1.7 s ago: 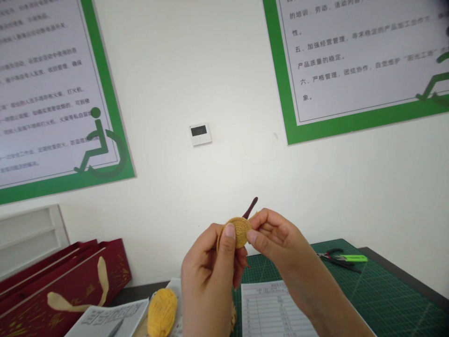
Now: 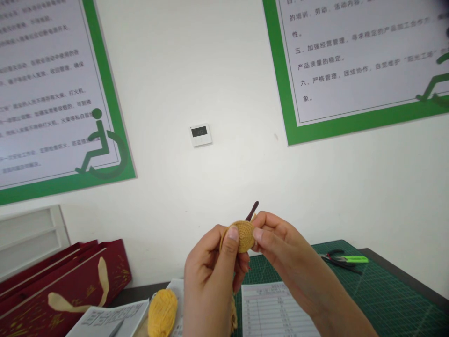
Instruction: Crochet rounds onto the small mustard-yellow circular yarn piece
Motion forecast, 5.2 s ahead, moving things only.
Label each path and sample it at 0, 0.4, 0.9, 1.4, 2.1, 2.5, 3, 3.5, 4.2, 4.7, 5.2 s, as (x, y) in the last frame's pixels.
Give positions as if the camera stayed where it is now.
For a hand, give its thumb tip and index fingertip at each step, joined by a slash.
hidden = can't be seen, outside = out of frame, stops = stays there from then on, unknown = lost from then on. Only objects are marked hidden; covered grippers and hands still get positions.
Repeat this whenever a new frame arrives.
small mustard-yellow crochet circle: (242, 236) (242, 237) (242, 237) (246, 240) (245, 241) (243, 245) (244, 246) (243, 243) (245, 246) (242, 249) (241, 248)
left hand: (239, 227)/(247, 257) (240, 228)/(247, 257) (241, 229)/(246, 258) (243, 230)/(248, 261) (242, 229)/(250, 257) (242, 225)/(245, 257) (245, 227)/(246, 258) (241, 227)/(243, 251) (242, 226)/(242, 250) stops
right hand: (250, 230)/(254, 238) (249, 227)/(254, 236) (249, 228)/(253, 235) (252, 228)/(255, 235) (251, 234)/(257, 245) (246, 236)/(254, 242) (246, 236)/(254, 243) (246, 235)/(252, 240) (247, 237)/(254, 244) (248, 241)/(253, 250) (246, 242)/(250, 244)

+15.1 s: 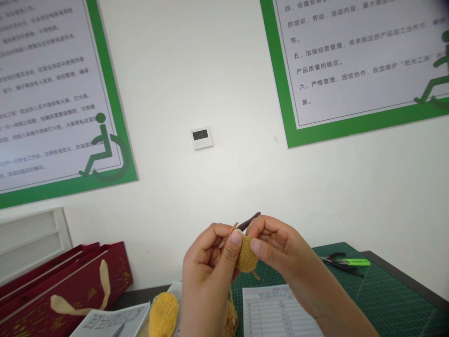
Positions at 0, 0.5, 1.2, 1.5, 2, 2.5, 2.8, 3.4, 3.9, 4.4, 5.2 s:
crochet hook with maroon handle: (244, 225) (243, 225) (244, 224) (246, 222) (245, 223) (245, 222) (253, 221) (252, 222) (255, 223) (254, 224) (256, 229)
left hand: (243, 230)/(241, 246) (242, 229)/(238, 244) (240, 227)/(243, 238) (237, 227)/(241, 226) (234, 228)/(236, 226) (235, 226)/(236, 227) (234, 225)/(235, 225) (236, 226)/(235, 228) (233, 226)/(232, 228) (234, 228)/(232, 228) (231, 230)/(230, 230)
right hand: (247, 239)/(252, 244) (243, 241)/(249, 244) (244, 236)/(249, 245) (241, 235)/(247, 244) (240, 238)/(248, 244) (241, 234)/(247, 242) (244, 233)/(247, 243) (243, 232)/(248, 243) (241, 234)/(239, 242) (242, 236)/(243, 243) (244, 241)/(250, 250)

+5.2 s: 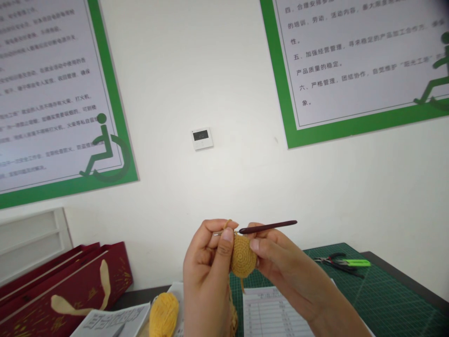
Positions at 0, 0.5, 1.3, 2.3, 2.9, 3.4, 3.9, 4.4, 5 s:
left hand: (232, 229)/(231, 230) (234, 228)/(233, 230) (235, 228)/(235, 229) (233, 230)/(236, 230) (234, 232)/(237, 233) (237, 234)/(241, 235) (238, 234)/(243, 237) (239, 232)/(243, 235) (241, 232)/(243, 234)
right hand: (245, 241)/(251, 250) (247, 243)/(256, 257) (248, 246)/(256, 251) (243, 234)/(249, 246) (242, 239)/(247, 246) (242, 238)/(244, 242) (243, 239)/(245, 246) (243, 238)/(242, 243) (244, 239)/(247, 246)

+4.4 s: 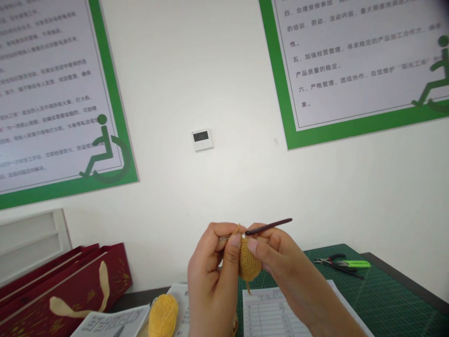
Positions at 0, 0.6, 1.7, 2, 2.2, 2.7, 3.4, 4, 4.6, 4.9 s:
small mustard-yellow crochet circle: (249, 259) (250, 262) (251, 253) (253, 249) (252, 253) (257, 257) (260, 249) (259, 243) (255, 250) (255, 256)
crochet hook with maroon handle: (260, 229) (263, 233) (271, 228) (276, 228) (267, 228) (262, 231) (266, 224) (273, 221) (268, 226) (268, 226)
left hand: (239, 233)/(243, 236) (241, 233)/(243, 235) (236, 229)/(225, 200) (248, 236)/(219, 197) (248, 239)/(209, 198) (250, 244)/(201, 197) (192, 223)/(202, 222) (246, 233)/(235, 206) (257, 243)/(241, 219) (257, 247)/(244, 223)
right hand: (243, 239)/(243, 244) (244, 240)/(247, 247) (253, 228)/(256, 230) (254, 230)/(256, 230) (253, 230)/(254, 233) (259, 228)/(251, 238) (264, 219)/(256, 232) (265, 220)/(260, 226) (255, 225)/(252, 230) (253, 229)/(251, 233)

